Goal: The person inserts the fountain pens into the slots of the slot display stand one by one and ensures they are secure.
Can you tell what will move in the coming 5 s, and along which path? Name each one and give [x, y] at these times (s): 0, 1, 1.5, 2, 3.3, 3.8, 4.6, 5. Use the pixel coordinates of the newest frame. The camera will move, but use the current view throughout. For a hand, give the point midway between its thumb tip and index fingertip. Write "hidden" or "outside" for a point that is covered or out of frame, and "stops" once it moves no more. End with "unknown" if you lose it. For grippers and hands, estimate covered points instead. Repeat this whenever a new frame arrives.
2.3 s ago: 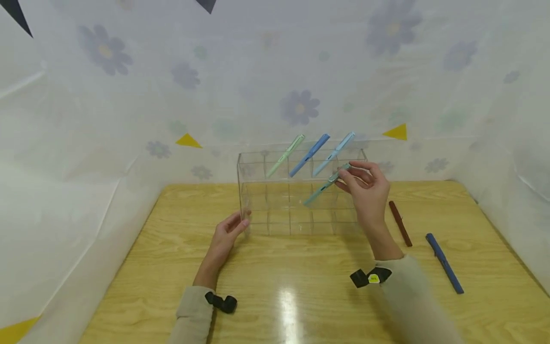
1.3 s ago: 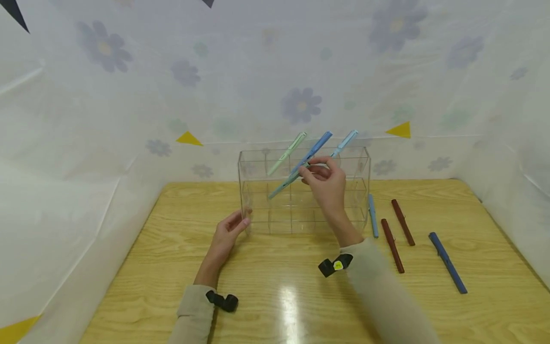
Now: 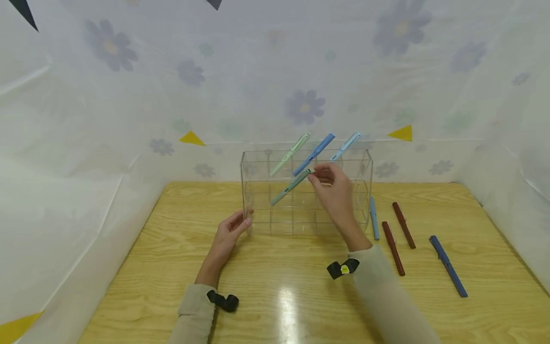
dark red fountain pen: [404, 226] [404, 226] [404, 226] [404, 226] [403, 223] [405, 222] [414, 213] [415, 207]
right hand: [314, 173] [374, 187] [399, 189] [408, 197] [402, 217] [406, 214] [417, 200] [418, 189]

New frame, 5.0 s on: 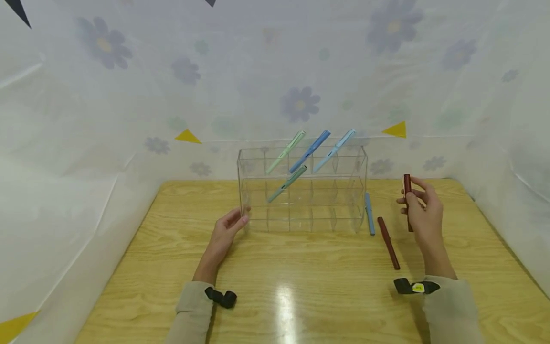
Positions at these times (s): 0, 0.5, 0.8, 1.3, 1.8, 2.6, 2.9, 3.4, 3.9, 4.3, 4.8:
dark red fountain pen: [409, 203] [403, 195] [392, 195] [371, 183] [345, 167] [322, 170] [314, 174] [310, 179] stops
right hand: [412, 185] [409, 179] [404, 177] [385, 167] [365, 154] [341, 156] [333, 160] [327, 164] [327, 167] [334, 165] [352, 168]

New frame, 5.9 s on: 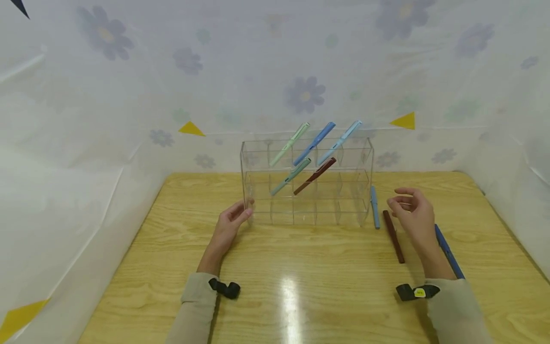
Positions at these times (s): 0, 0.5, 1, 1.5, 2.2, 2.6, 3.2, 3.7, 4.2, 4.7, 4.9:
dark red fountain pen: [394, 237] [394, 237] [394, 237] [401, 234] [407, 223] [403, 218] [385, 197] [374, 169] [357, 162] [338, 170] [336, 173]
right hand: [393, 196] [389, 209] [386, 214] [392, 210] [404, 196] [402, 191] [403, 177] [401, 153] [381, 147] [358, 152] [352, 155]

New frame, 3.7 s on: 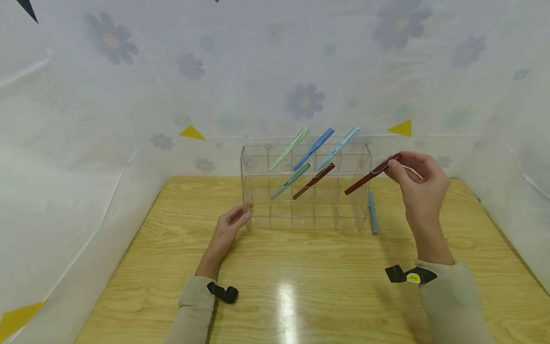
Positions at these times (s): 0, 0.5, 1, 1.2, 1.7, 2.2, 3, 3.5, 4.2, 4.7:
dark red fountain pen: [372, 174] [355, 168] [337, 175] [334, 178] [336, 179] stops
right hand: [398, 159] [379, 153] [356, 157] [351, 160] [353, 164] [359, 168] [378, 175] [386, 182] [378, 197] [374, 205]

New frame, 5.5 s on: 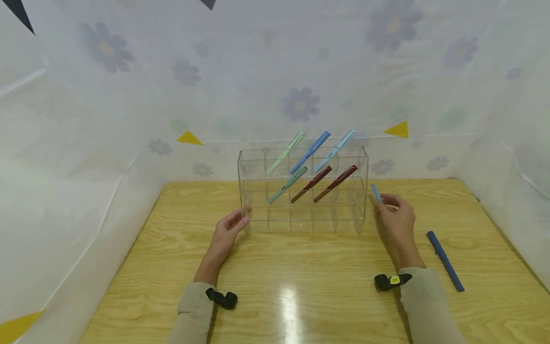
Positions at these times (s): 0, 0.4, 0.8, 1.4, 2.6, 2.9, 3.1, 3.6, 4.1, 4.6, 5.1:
steel blue fountain pen: [381, 206] [389, 196] [389, 190] [386, 184] [345, 197] [337, 198] [330, 200] [314, 196] [300, 201] [288, 212] [287, 213]
right hand: [382, 198] [390, 188] [392, 177] [391, 173] [355, 178] [348, 182] [342, 184] [328, 182] [314, 189] [299, 200] [298, 200]

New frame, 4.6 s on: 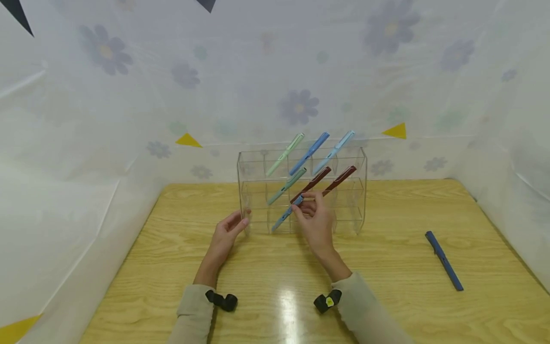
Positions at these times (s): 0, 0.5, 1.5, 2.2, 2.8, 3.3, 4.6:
right hand: [299, 201] [298, 201] [308, 202] [352, 202] [392, 209] [417, 213] [432, 234]

